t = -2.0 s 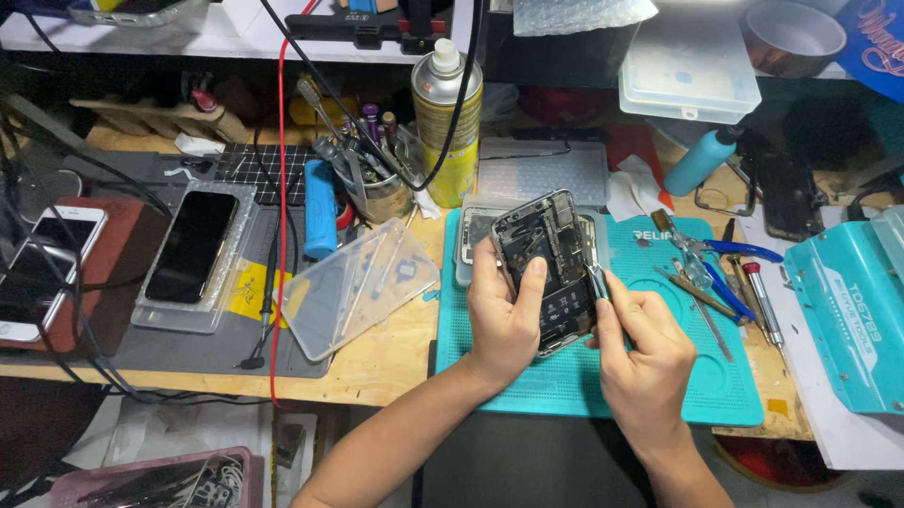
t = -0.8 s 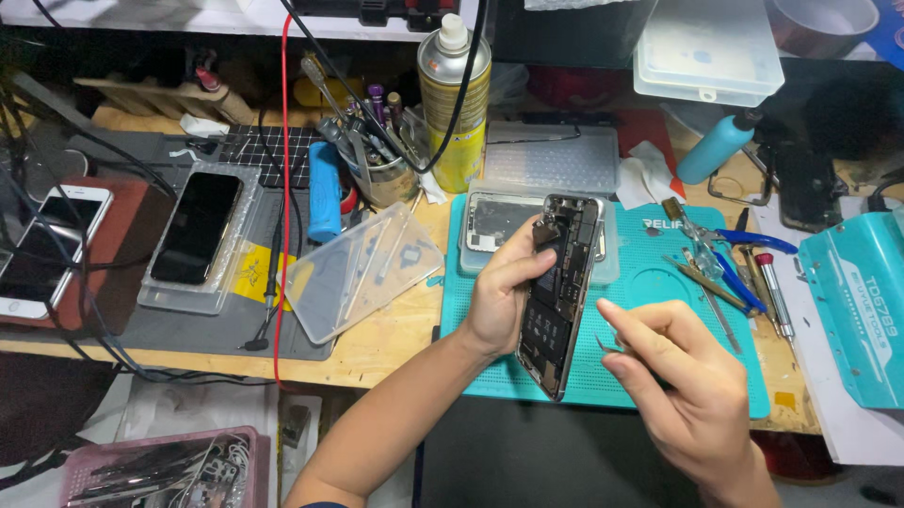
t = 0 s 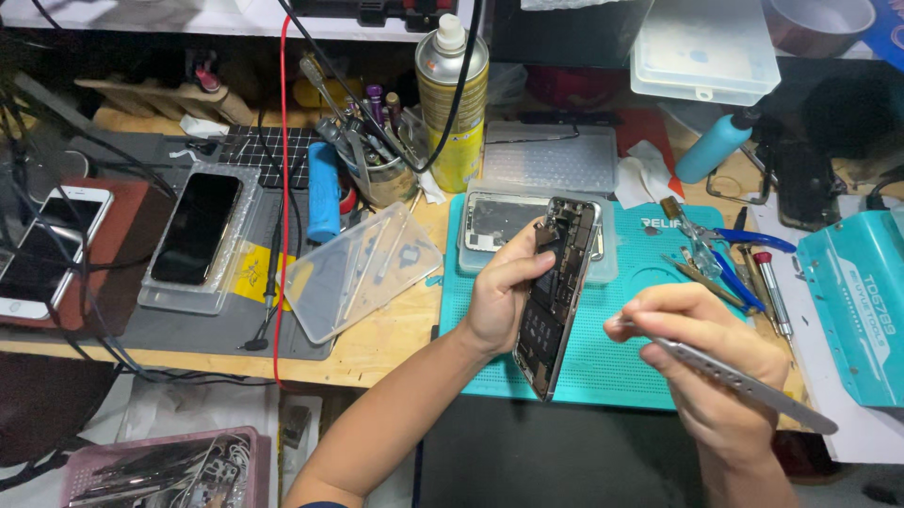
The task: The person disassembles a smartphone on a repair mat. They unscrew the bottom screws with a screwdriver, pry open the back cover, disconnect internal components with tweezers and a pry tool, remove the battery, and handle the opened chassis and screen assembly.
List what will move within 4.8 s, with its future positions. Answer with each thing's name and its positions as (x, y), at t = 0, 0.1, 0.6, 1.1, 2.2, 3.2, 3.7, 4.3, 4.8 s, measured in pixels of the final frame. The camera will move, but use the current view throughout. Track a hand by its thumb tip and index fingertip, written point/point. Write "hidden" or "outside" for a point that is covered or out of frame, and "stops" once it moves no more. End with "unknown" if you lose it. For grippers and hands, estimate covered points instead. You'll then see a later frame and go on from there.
opened smartphone chassis: (557, 296) (556, 297) (562, 300) (561, 300) (562, 302) (580, 296) (586, 314) (583, 322) (577, 329)
metal tweezers: (732, 377) (727, 384) (685, 355) (681, 352) (682, 361) (768, 339) (746, 331) (647, 308) (671, 286)
left hand: (550, 254)/(577, 225) (549, 255)/(575, 224) (552, 258)/(580, 224) (552, 259)/(578, 229) (551, 262)/(577, 229) (576, 272)/(571, 232) (581, 292)/(576, 244) (584, 298)/(577, 248) (575, 294)/(576, 254)
right hand: (648, 353)/(645, 321) (629, 353)/(637, 330) (609, 342)/(631, 332) (605, 341)/(628, 327) (603, 341)/(625, 334) (690, 310)/(673, 283) (701, 274)/(691, 232) (601, 293)/(608, 271) (607, 283)/(612, 280)

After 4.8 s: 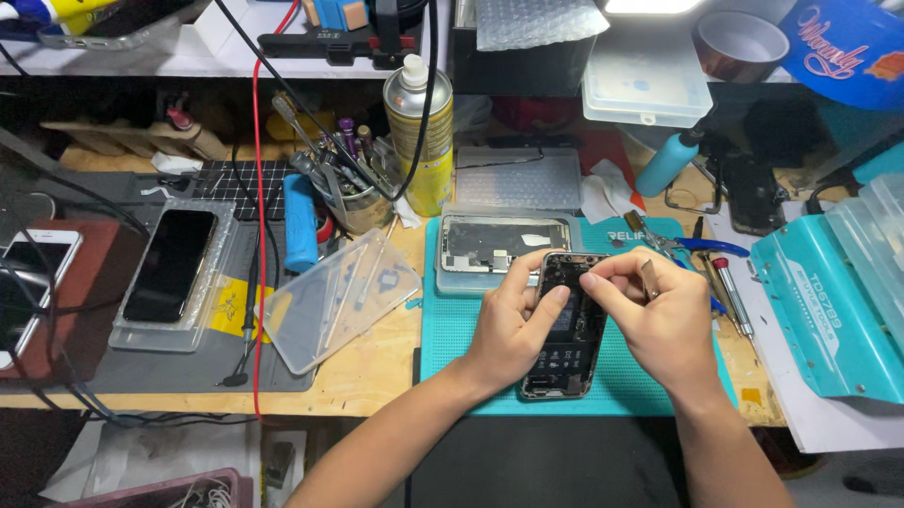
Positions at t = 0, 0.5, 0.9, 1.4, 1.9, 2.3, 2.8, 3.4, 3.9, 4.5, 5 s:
opened smartphone chassis: (566, 326) (560, 331) (560, 334) (559, 333) (558, 332) (559, 332) (561, 331) (568, 334) (565, 340) (563, 341) (558, 344)
metal tweezers: (648, 279) (621, 311) (608, 330) (620, 314) (619, 319) (611, 319) (609, 313) (625, 307) (588, 329) (619, 321) (655, 301)
left hand: (562, 293)/(560, 255) (552, 284)/(556, 263) (544, 277)/(558, 267) (545, 277)/(559, 267) (542, 272)/(559, 269) (537, 276)/(558, 263) (554, 291)/(551, 235) (556, 284)/(564, 273) (541, 283)/(566, 275) (546, 286)/(570, 253) (558, 293)/(537, 227)
right hand: (590, 281)/(595, 278) (574, 288)/(588, 267) (573, 289)/(580, 272) (577, 291)/(587, 271) (576, 292)/(589, 266) (571, 294)/(578, 263) (577, 295)/(580, 258) (580, 297)/(592, 265) (565, 304)/(572, 279) (572, 310)/(582, 288) (597, 300)/(606, 282)

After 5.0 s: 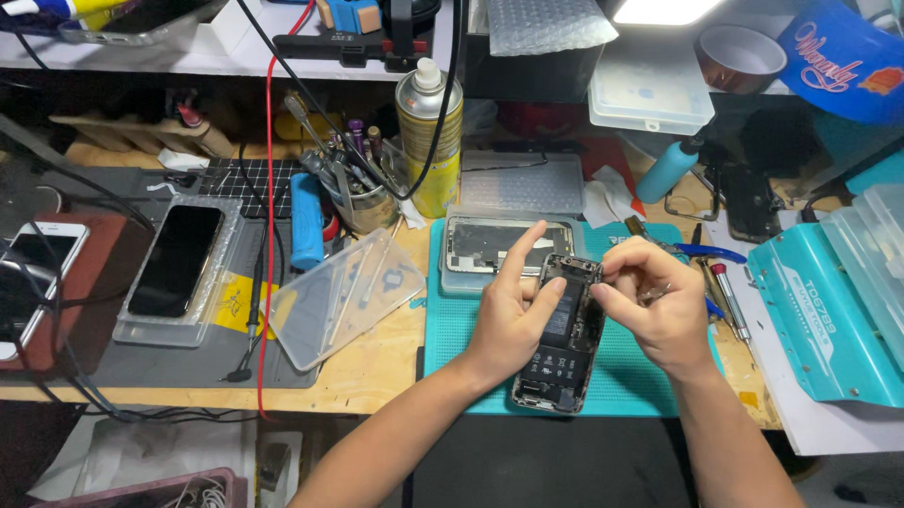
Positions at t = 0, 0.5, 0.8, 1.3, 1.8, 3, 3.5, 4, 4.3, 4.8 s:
metal tweezers: (651, 294) (611, 307) (608, 302) (639, 315) (603, 339) (597, 339) (594, 338) (586, 337) (588, 337) (628, 322)
left hand: (558, 285)/(539, 221) (546, 274)/(541, 223) (550, 277)/(550, 235) (547, 273)/(558, 249) (552, 277)/(562, 254) (544, 269)/(553, 271) (529, 261)/(553, 271) (533, 260)/(557, 266) (547, 269)/(558, 268) (541, 265)/(552, 264)
right hand: (595, 292)/(605, 275) (568, 290)/(582, 270) (566, 288)/(576, 268) (587, 296)/(600, 272) (584, 300)/(585, 281) (584, 300)/(581, 277) (580, 300)/(578, 277) (577, 308)/(568, 278) (580, 308)/(570, 279) (597, 284)/(603, 262)

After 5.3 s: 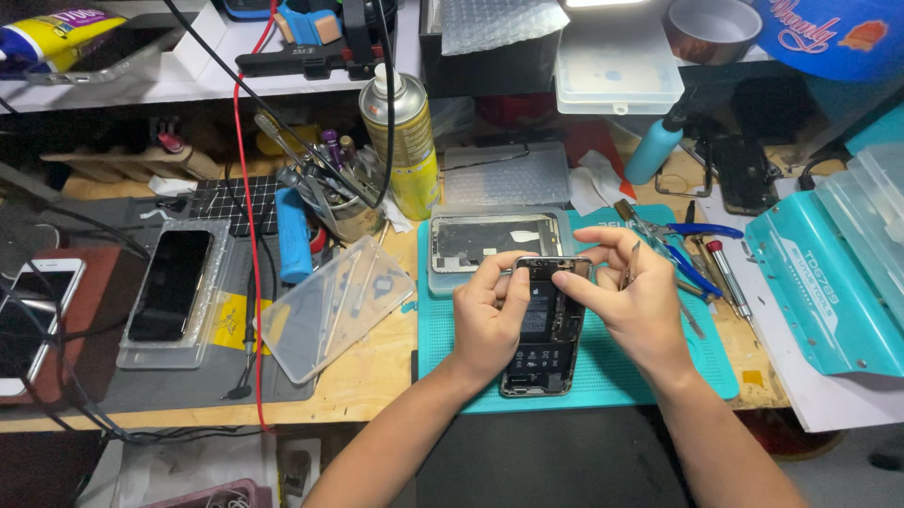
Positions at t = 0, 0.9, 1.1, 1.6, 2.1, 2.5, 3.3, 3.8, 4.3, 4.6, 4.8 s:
opened smartphone chassis: (544, 326) (550, 257) (549, 253) (631, 260) (672, 243) (600, 260) (532, 344) (510, 354) (528, 354) (527, 343) (518, 347)
metal tweezers: (631, 264) (594, 303) (587, 295) (680, 302) (741, 295) (686, 324) (594, 382) (568, 393) (583, 403) (585, 387) (578, 385)
left hand: (525, 271)/(534, 258) (494, 241)/(512, 227) (499, 242)/(508, 219) (472, 237)/(485, 219) (491, 251)/(495, 235) (527, 323)/(526, 271) (425, 330)/(429, 312) (409, 341)/(415, 327) (452, 340)/(452, 322) (453, 327)/(454, 313) (450, 324)/(450, 313)
right hand: (563, 279)/(576, 235) (553, 316)/(597, 228) (560, 311)/(608, 209) (635, 306)/(688, 210) (679, 291)/(746, 201) (619, 322)/(671, 220) (561, 383)/(558, 313) (545, 398)/(539, 327) (560, 398)/(557, 331) (556, 382)/(551, 318) (552, 383)/(536, 316)

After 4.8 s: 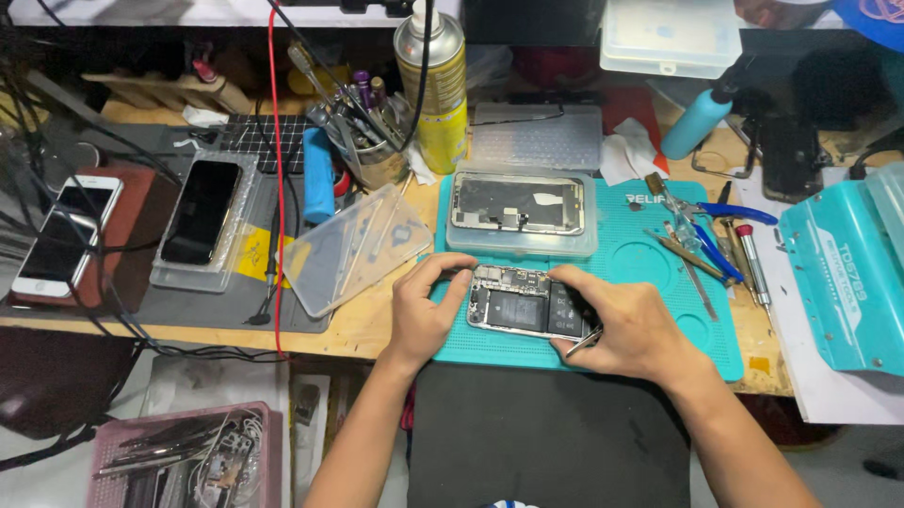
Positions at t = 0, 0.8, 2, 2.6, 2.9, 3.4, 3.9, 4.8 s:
opened smartphone chassis: (530, 303) (528, 311) (469, 355) stops
metal tweezers: (583, 343) (584, 350) (520, 332) (657, 327) (656, 340) (623, 311) hidden hidden
smartphone screen assembly: (517, 205) (517, 205) (517, 205) (517, 205) (517, 205) (517, 205) (517, 205) (488, 239)
left hand: (466, 273)/(468, 262) (458, 275)/(460, 264) (372, 298)/(368, 278) (528, 376)/(530, 339) (564, 315)/(564, 309) (621, 267)/(611, 262) (484, 255)/(474, 200) (425, 289)/(435, 211)
right hand: (558, 340)/(551, 274) (550, 348)/(547, 274) (490, 336)/(493, 277) (652, 340)/(664, 324) (649, 355)/(669, 340) (616, 334)/(630, 328) (570, 316)/(588, 281) (536, 315)/(549, 289)

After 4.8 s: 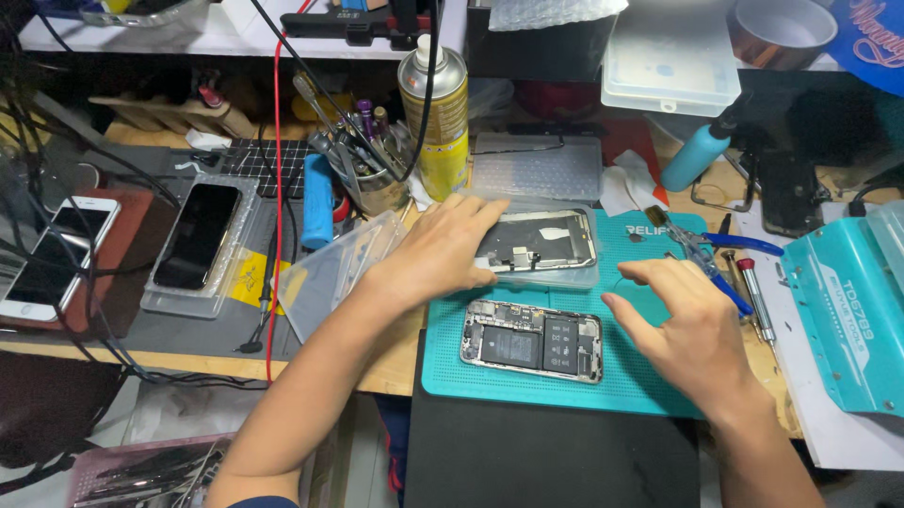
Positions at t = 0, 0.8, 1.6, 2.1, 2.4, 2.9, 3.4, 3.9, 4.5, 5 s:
smartphone screen assembly: (531, 241) (610, 291) (623, 292) (630, 305) (631, 301) (617, 301) (628, 291) (626, 284) (632, 284) (611, 294)
left hand: (490, 278)/(503, 200) (547, 292)/(600, 275) (619, 297)/(597, 198) (627, 314)/(615, 218) (637, 318)/(614, 208) (573, 345)/(603, 220) (569, 323)/(575, 237) (545, 277)/(547, 266) (557, 279)/(554, 269) (538, 278)/(538, 268)
right hand: (613, 299)/(627, 272) (726, 255)/(621, 273) (622, 351)/(637, 263) (634, 363)/(648, 267) (640, 363)/(648, 270) (615, 363)/(649, 271) (622, 335)/(672, 269) (620, 323)/(664, 262) (629, 317)/(663, 266) (614, 332)/(635, 273)

